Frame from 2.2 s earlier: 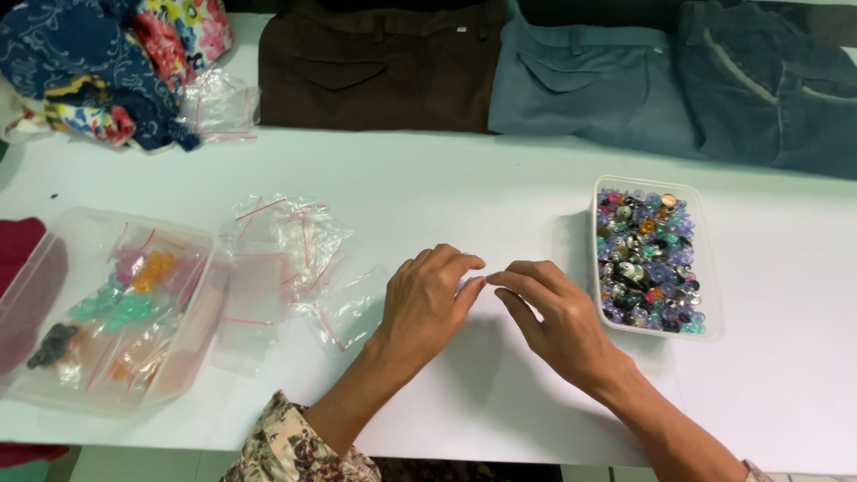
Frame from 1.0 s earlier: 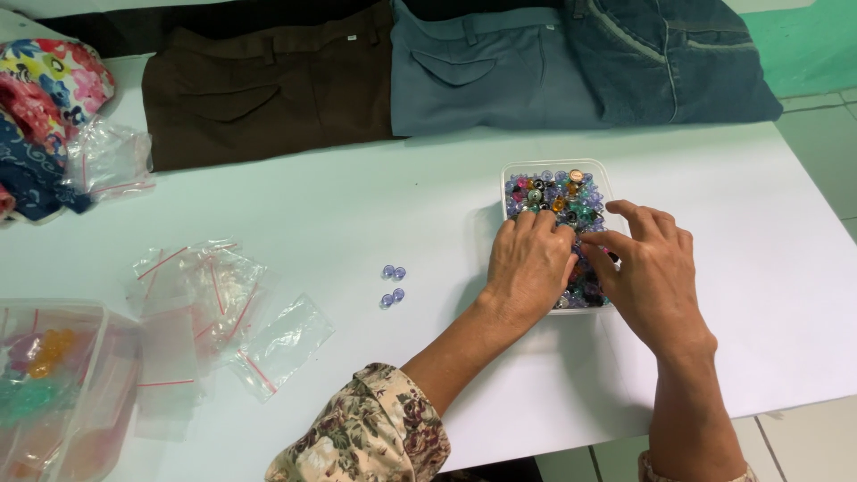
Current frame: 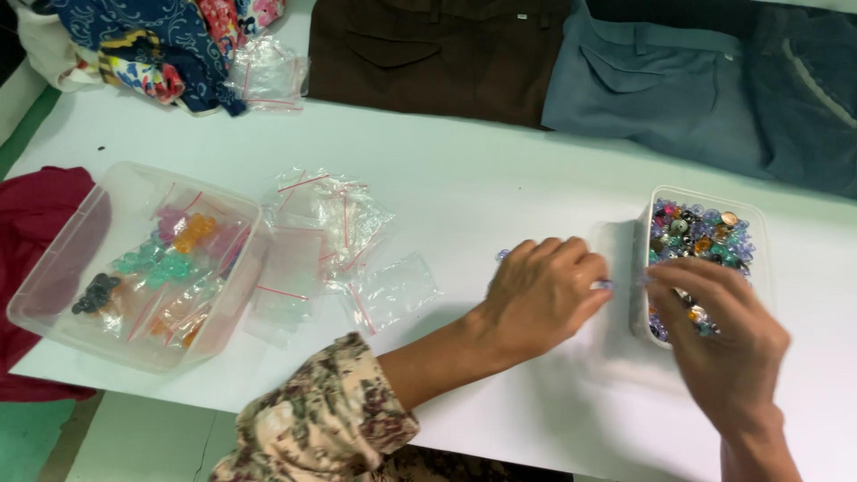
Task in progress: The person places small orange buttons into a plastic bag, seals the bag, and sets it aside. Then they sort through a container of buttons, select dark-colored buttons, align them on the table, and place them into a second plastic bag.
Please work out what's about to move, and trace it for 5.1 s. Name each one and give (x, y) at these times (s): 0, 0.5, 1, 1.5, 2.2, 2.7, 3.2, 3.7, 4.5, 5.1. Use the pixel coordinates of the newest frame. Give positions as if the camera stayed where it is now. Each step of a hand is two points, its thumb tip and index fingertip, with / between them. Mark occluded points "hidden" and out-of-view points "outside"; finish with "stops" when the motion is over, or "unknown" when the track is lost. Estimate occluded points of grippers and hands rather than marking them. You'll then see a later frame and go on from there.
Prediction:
translucent purple button: (604, 285) (492, 306) (493, 312) stops
translucent purple button: (647, 280) (504, 306) (509, 319) stops
translucent purple button: hidden hidden hidden hidden hidden (674, 301) (481, 346) (486, 340) (497, 362) (497, 362)
translucent purple button: hidden hidden hidden hidden hidden hidden (524, 352) (505, 343) (517, 364) (517, 364)
left hand: (608, 292)/(592, 279) (494, 313)/(473, 306) (490, 297)/(485, 292) (647, 329)/(642, 322) (699, 276)/(706, 266) (666, 310)/(673, 290) (482, 356)/(478, 341) (488, 349)/(486, 328) (696, 306)/(690, 312) (685, 286)/(694, 282)
right hand: (654, 286)/(654, 272) (511, 313)/(506, 300) (530, 307)/(519, 295) (731, 312)/(734, 295) (734, 294)/(740, 280) (729, 298)/(734, 281) (520, 361)/(524, 344) (506, 348)/(504, 335) (751, 321)/(747, 313) (735, 308)/(735, 294)

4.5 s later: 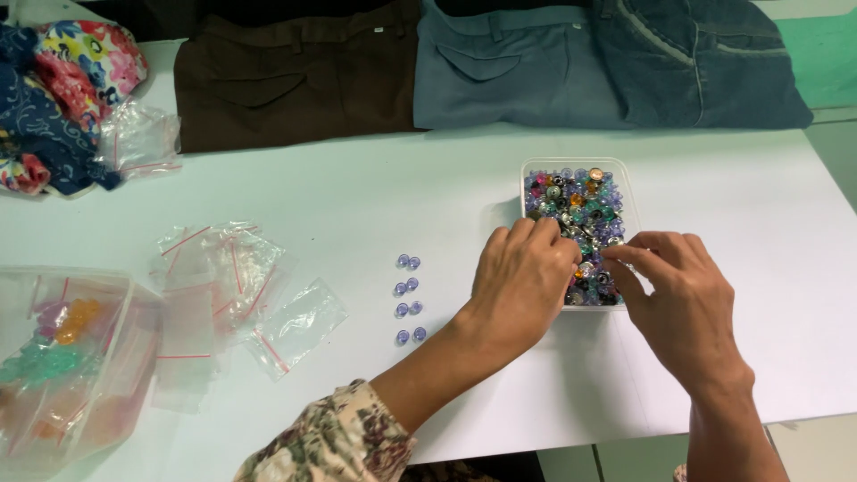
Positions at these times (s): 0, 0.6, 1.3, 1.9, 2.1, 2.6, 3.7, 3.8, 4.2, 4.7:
small clear zip bag with red strip: (297, 325) (297, 325) (297, 325) (297, 325) (297, 325) (301, 332) (411, 273) (418, 278) (427, 303) (445, 329)
translucent purple button: hidden hidden (378, 365) hidden hidden hidden (405, 421) stops
translucent purple button: hidden hidden (440, 355) hidden hidden hidden (417, 414) stops
left hand: (567, 260)/(564, 267) (571, 243)/(577, 237) (401, 368)/(394, 352) (333, 393)/(328, 380) (262, 409)/(262, 399) (240, 425)/(234, 403) (407, 268)/(396, 279) (407, 276)/(400, 284) (407, 296)/(404, 307) (449, 331)/(436, 279)
right hand: (615, 261)/(607, 255) (610, 252)/(607, 240) (443, 362)/(437, 348) (383, 382)/(376, 368) (307, 403)/(306, 381) (288, 379)/(300, 373) (424, 291)/(414, 274) (422, 298)/(414, 282) (415, 336)/(423, 311) (454, 334)/(450, 332)

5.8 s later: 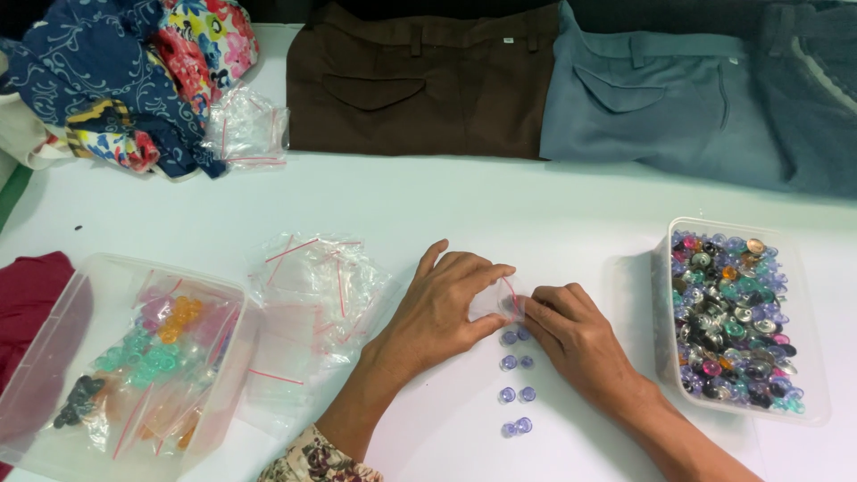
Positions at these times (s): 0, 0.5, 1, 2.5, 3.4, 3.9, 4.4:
small clear zip bag with red strip: (497, 303) (495, 302) (482, 287) (477, 271) (502, 296) (487, 274) (500, 301)
left hand: (508, 321)/(511, 272) (506, 317)/(512, 277) (491, 301)/(499, 262) (492, 288)/(491, 242) (518, 314)/(521, 267) (495, 290)/(501, 247) (509, 319)/(522, 276)
right hand: (527, 318)/(520, 302) (541, 303)/(536, 287) (532, 312)/(526, 298) (518, 343)/(509, 324) (538, 301)/(536, 279) (551, 314)/(556, 287) (557, 315)/(553, 305)

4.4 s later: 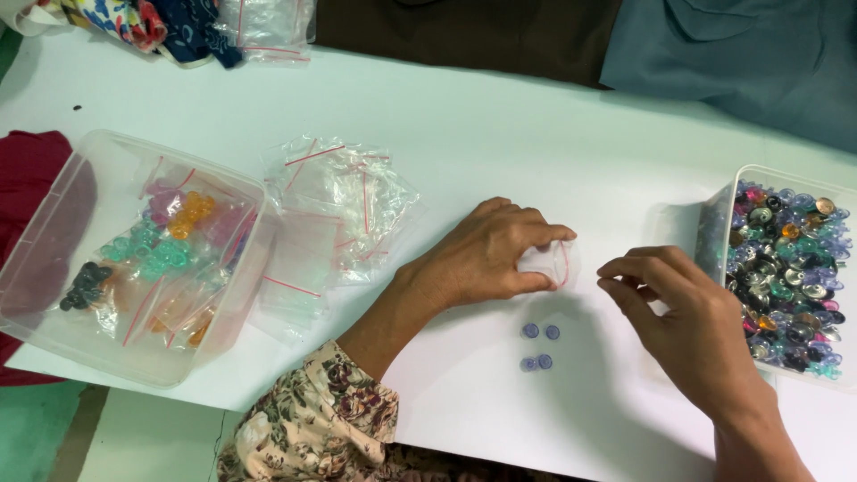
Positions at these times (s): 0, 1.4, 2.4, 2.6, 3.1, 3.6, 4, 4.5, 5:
small clear zip bag with red strip: (544, 264) (555, 264) (551, 252) (560, 271) (570, 260) (583, 249) (607, 235) (632, 240) (624, 236)
left hand: (551, 284)/(572, 239) (563, 285)/(581, 240) (557, 276)/(578, 224) (565, 296)/(593, 248) (578, 277)/(619, 225) (583, 263)/(599, 201) (582, 268)/(597, 230) (587, 284)/(563, 285) (583, 281)/(563, 283)
right hand: (610, 286)/(606, 275) (600, 273)/(595, 259) (596, 306)/(591, 296) (615, 279)/(612, 275) (607, 276)/(612, 219) (591, 269)/(596, 263) (598, 266)/(595, 248) (616, 265)/(617, 251) (610, 261)/(609, 263)

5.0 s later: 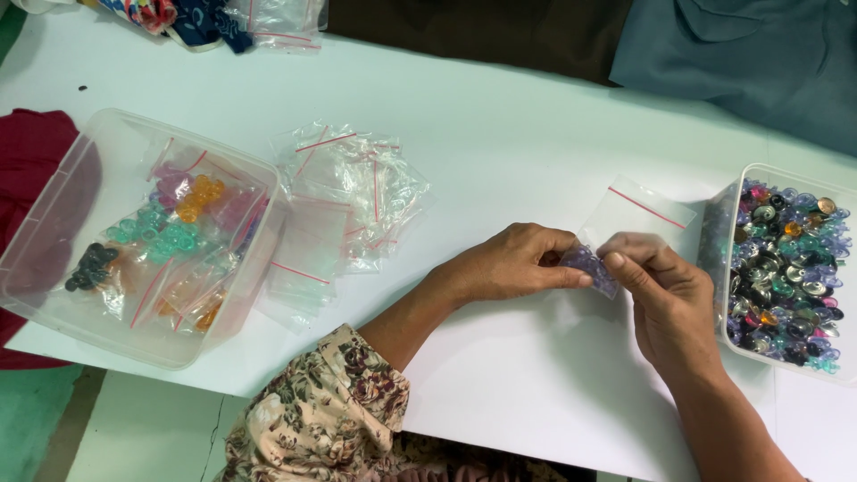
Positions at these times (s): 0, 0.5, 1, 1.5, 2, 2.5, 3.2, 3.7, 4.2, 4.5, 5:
small clear zip bag with red strip: (627, 237) (620, 239) (628, 233) (629, 246) (637, 246) (626, 255) (636, 254) stops
left hand: (586, 281)/(565, 283) (594, 257)/(591, 261) (593, 251)/(584, 251) (596, 262)/(585, 262) (597, 265)/(591, 259) (599, 277)/(598, 271) (599, 264)/(595, 265) (611, 261)/(605, 250) (619, 264)/(614, 248) (612, 262)/(607, 252) (614, 261)/(607, 254)
right hand: (613, 262)/(612, 263) (606, 264)/(612, 261) (601, 267)/(605, 264) (610, 265)/(611, 250) (616, 266)/(618, 260) (626, 259)/(624, 260) (620, 264)/(624, 259) (638, 264)/(635, 257) (616, 277)/(619, 272) (620, 275)/(621, 270) (632, 273)/(629, 270)

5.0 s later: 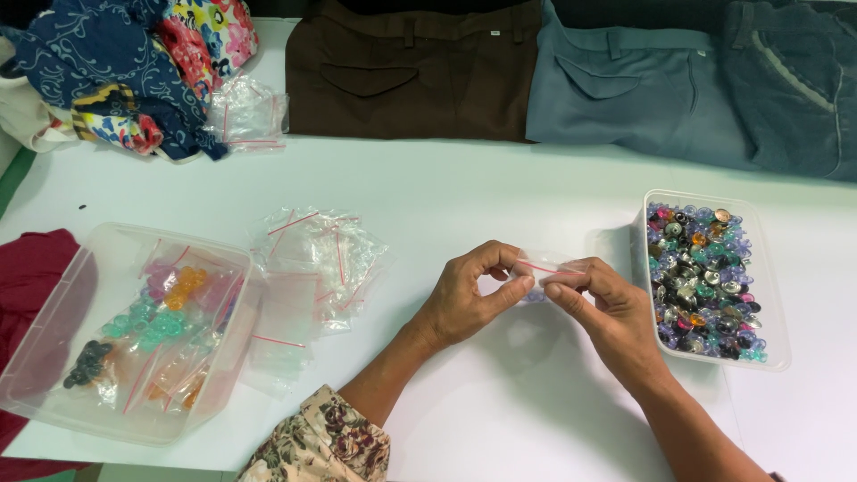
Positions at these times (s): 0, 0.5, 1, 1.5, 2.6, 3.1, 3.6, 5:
small clear zip bag with red strip: (546, 277) (541, 275) (539, 290) (547, 294) (551, 298) (527, 295) (456, 281) (59, 343)
left hand: (530, 281)/(526, 277) (527, 281)/(521, 277) (538, 303)/(535, 284) (542, 299)/(539, 299) (546, 305)/(545, 295) (520, 284)/(511, 286) (411, 278)/(409, 275) (228, 345)/(223, 318)
right hand: (549, 290)/(548, 288) (577, 274)/(566, 263) (568, 285)/(561, 285) (559, 296)/(555, 297) (572, 292)/(568, 296) (582, 282)/(578, 272) (481, 295)/(477, 296) (262, 309)/(233, 329)

